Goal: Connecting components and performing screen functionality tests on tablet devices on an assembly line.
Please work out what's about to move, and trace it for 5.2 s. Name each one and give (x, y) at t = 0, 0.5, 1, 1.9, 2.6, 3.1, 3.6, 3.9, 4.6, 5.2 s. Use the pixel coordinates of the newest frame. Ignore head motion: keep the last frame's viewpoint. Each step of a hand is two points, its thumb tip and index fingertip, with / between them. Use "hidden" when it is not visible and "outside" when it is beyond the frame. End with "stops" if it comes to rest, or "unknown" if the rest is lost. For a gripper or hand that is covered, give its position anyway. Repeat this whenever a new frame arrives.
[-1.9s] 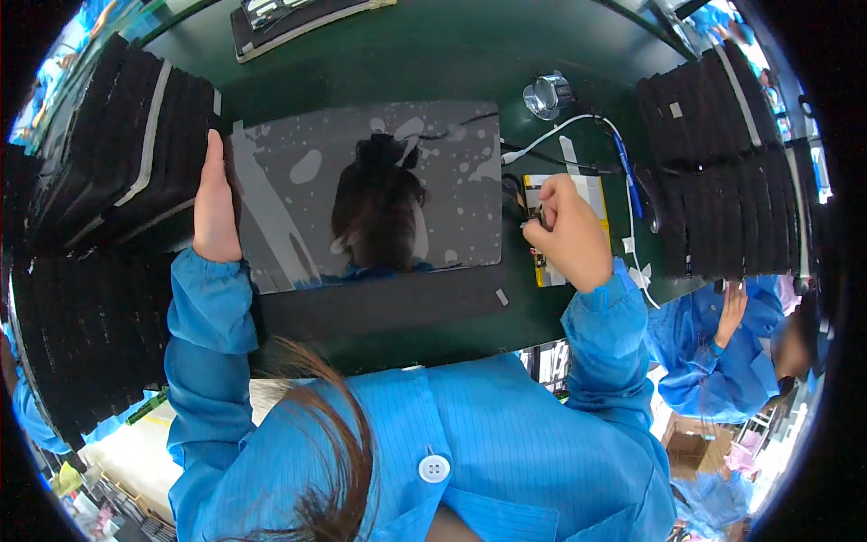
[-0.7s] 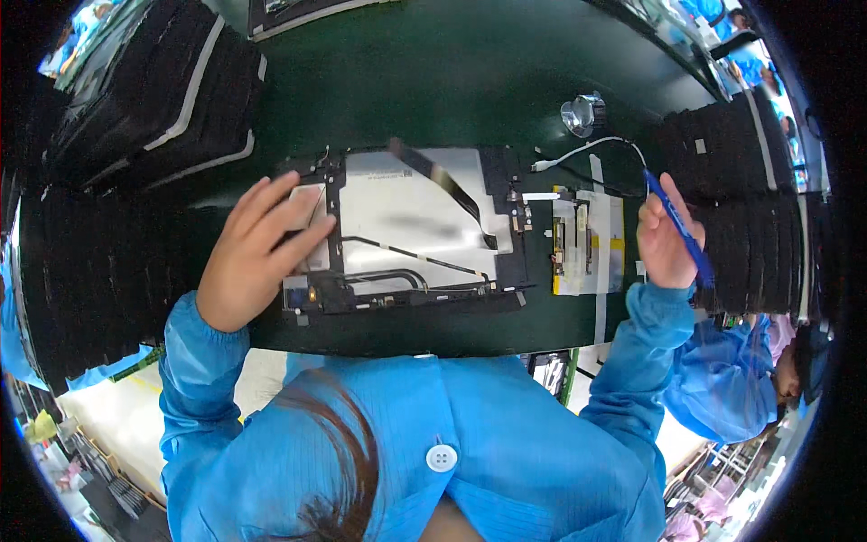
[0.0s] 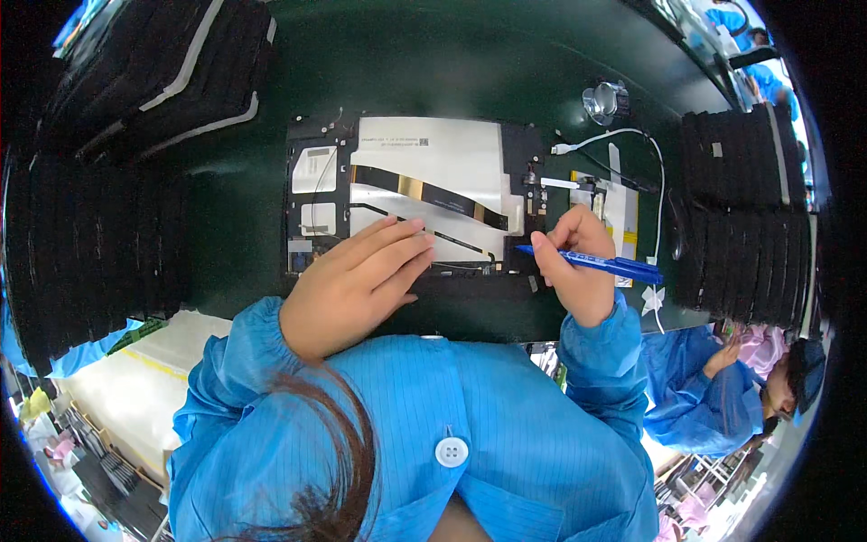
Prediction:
tablet screen assembly with flex cables: (417, 196) (417, 196) (468, 38) outside outside outside outside outside hidden hidden
tablet screen assembly with flex cables: hidden hidden hidden hidden (43, 224) (37, 268) (438, 191) (472, 198) (486, 199) (462, 213)
blue marker pen: (593, 263) (594, 257) (645, 171) hidden (619, 126) stops
black foam pad: (447, 282) (447, 282) (482, 90) outside outside hidden hidden hidden hidden hidden
black foam pad: hidden hidden hidden hidden hidden (108, 290) (340, 270) (385, 237) (341, 258) (341, 258)
left hand: (398, 300)/(430, 254) (394, 301)/(427, 252) (445, 96)/(460, 62) (458, 348)/(502, 295) unknown
right hand: (531, 237)/(555, 248) (532, 236)/(556, 247) (647, 149)/(651, 137) (589, 96)/(574, 39) (32, 302)/(101, 293) (45, 282)/(102, 229) (591, 218)/(566, 199) (598, 242)/(580, 226) (616, 234)/(592, 217) (610, 226)/(597, 194)

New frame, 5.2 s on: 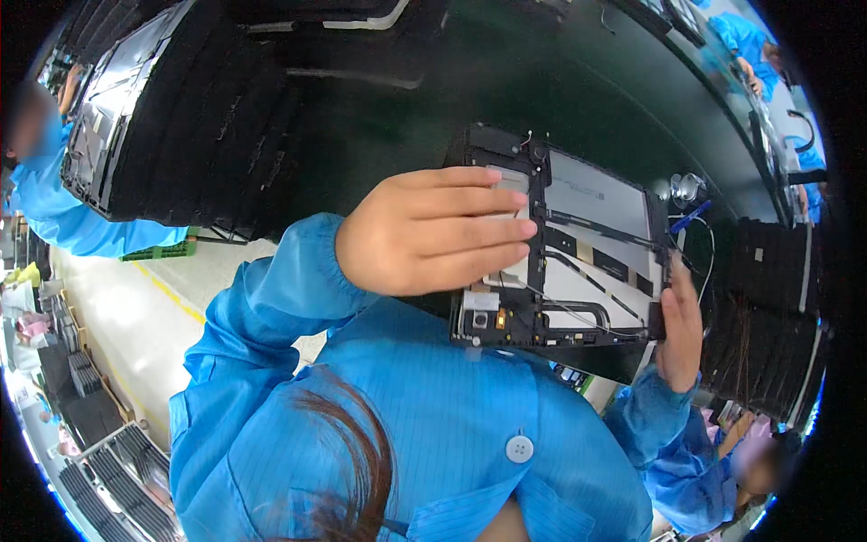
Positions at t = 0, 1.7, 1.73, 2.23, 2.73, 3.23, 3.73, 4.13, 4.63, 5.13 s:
tablet screen assembly with flex cables: (566, 244) (582, 274) (584, 268) (576, 251) (570, 193) (539, 201) (542, 207) (548, 200) (528, 190) (552, 200)
black foam pad: (515, 244) (515, 244) (515, 244) (515, 244) (515, 244) (515, 244) (515, 244) (515, 244) (546, 183) (524, 182)
left hand: (480, 259)/(511, 243) (503, 288)/(524, 286) (505, 284)/(528, 281) (488, 262)/(516, 249) (480, 135)/(485, 136) (481, 139)/(481, 144) (460, 147)/(420, 140) (602, 310)/(612, 297) (573, 294)/(587, 272) (631, 308)/(649, 297)
right hand: (673, 290)/(667, 263) (737, 318)/(736, 307) (739, 316)/(737, 305) (736, 300)/(738, 289) (718, 224)/(718, 212) (686, 248)/(690, 239) (641, 268)/(646, 248) (634, 264)/(634, 249) (656, 289)/(646, 278) (642, 298)/(641, 273)

